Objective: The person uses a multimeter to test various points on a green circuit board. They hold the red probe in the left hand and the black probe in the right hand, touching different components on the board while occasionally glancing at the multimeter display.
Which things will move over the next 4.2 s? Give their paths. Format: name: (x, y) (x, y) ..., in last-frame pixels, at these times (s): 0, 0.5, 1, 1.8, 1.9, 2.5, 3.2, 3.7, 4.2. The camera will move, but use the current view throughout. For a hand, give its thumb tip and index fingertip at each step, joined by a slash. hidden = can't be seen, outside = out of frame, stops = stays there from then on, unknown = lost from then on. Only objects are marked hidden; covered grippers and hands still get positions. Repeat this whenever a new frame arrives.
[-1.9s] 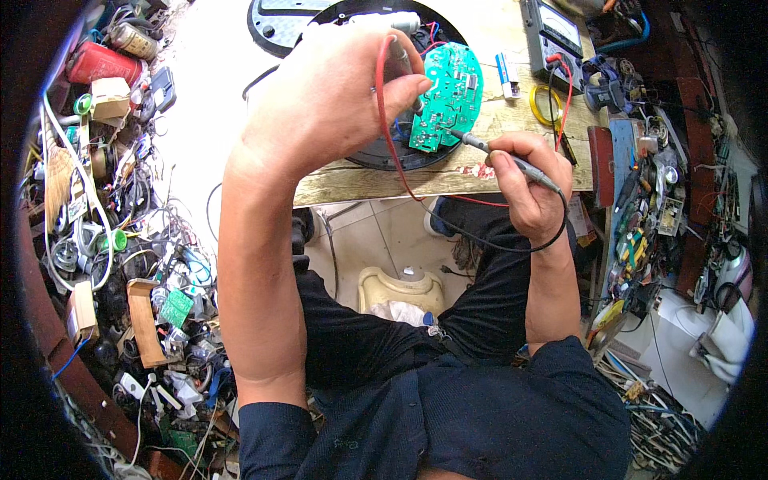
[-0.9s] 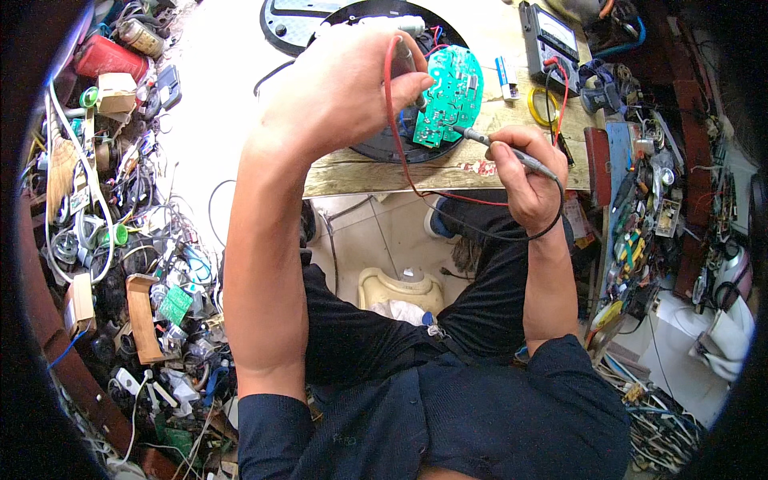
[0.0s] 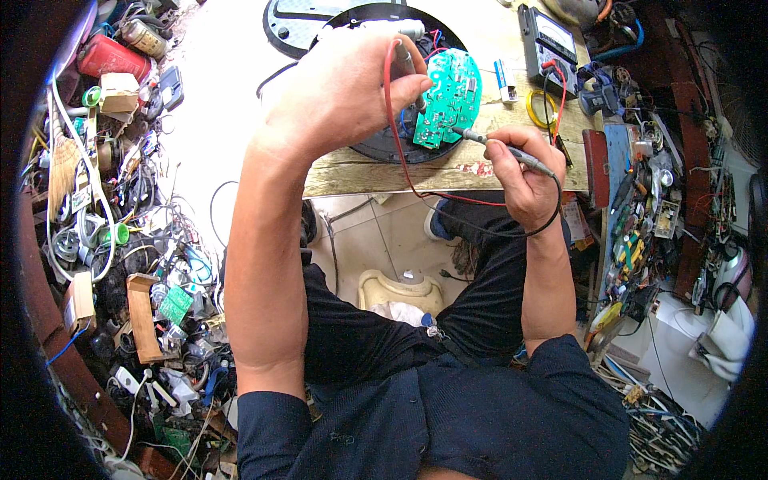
grey test probe with red lead: (409, 71) (415, 73) (419, 75) (419, 76) (420, 76) (420, 76) (420, 82) (414, 83) (409, 85)
grey test probe with black lead: (504, 149) (505, 149) (506, 149) (505, 149) (505, 150) (504, 150) (550, 156) (588, 90) (566, 78)
left hand: (425, 82)/(410, 71) (435, 81)/(421, 71) (435, 83)/(422, 75) (436, 83)/(422, 75) (437, 83)/(423, 74) (439, 83)/(423, 74) (433, 90)/(420, 83) (427, 90)/(416, 87) (421, 91)/(412, 87)
right hand: (489, 144)/(493, 138) (492, 144)/(495, 139) (492, 144)/(495, 140) (492, 145)/(495, 140) (492, 145)/(495, 139) (491, 146)/(495, 141) (566, 152)/(548, 144) (578, 81)/(578, 76) (551, 75)/(557, 69)

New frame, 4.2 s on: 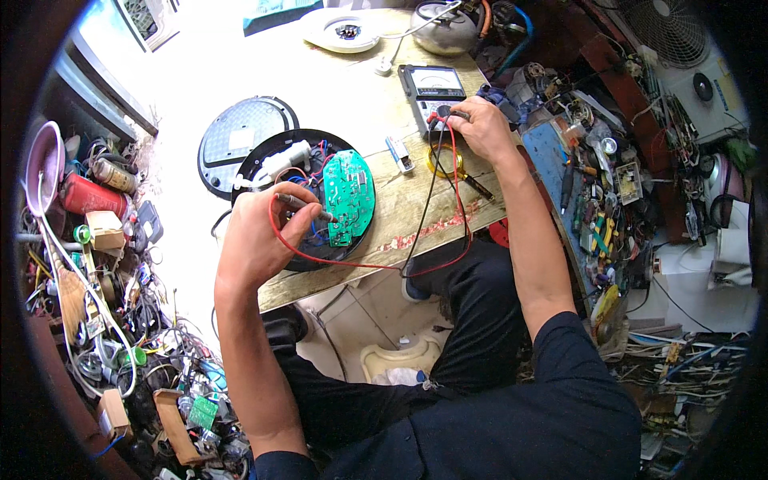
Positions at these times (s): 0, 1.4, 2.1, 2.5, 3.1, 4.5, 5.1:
grey test probe with black lead: (462, 115) (461, 114) (422, 221) (402, 241) stops
right hand: (447, 120)/(452, 110) (460, 111)/(457, 102) (415, 231)/(410, 208) (392, 242)/(391, 230) (390, 234)/(394, 229) (387, 239)/(388, 232) (385, 239)/(387, 232)

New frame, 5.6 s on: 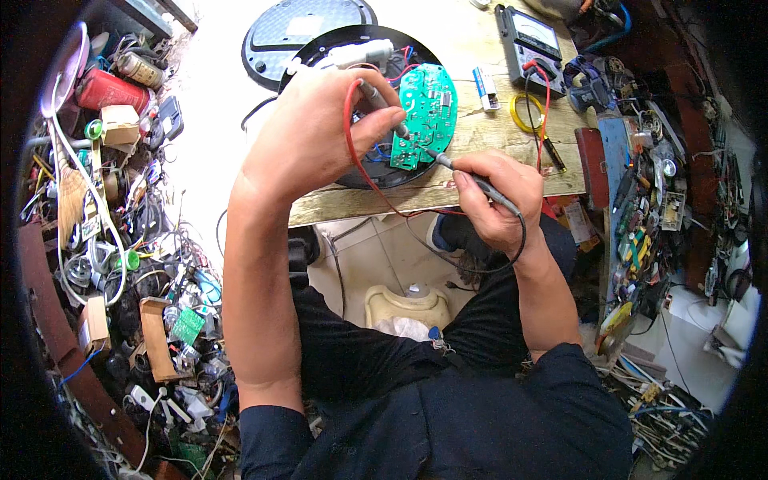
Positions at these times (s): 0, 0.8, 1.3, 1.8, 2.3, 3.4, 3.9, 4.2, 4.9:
grey test probe with black lead: (478, 182) (484, 178) (486, 173) (486, 174) (510, 158) (490, 164) (488, 163) stops
right hand: (461, 177)/(460, 165) (466, 176)/(469, 161) (464, 166)/(468, 160) (463, 167)/(467, 160) (490, 156)/(490, 144) (461, 159)/(464, 149) (459, 159)/(462, 149) (459, 158)/(461, 149) (452, 162)/(454, 155)

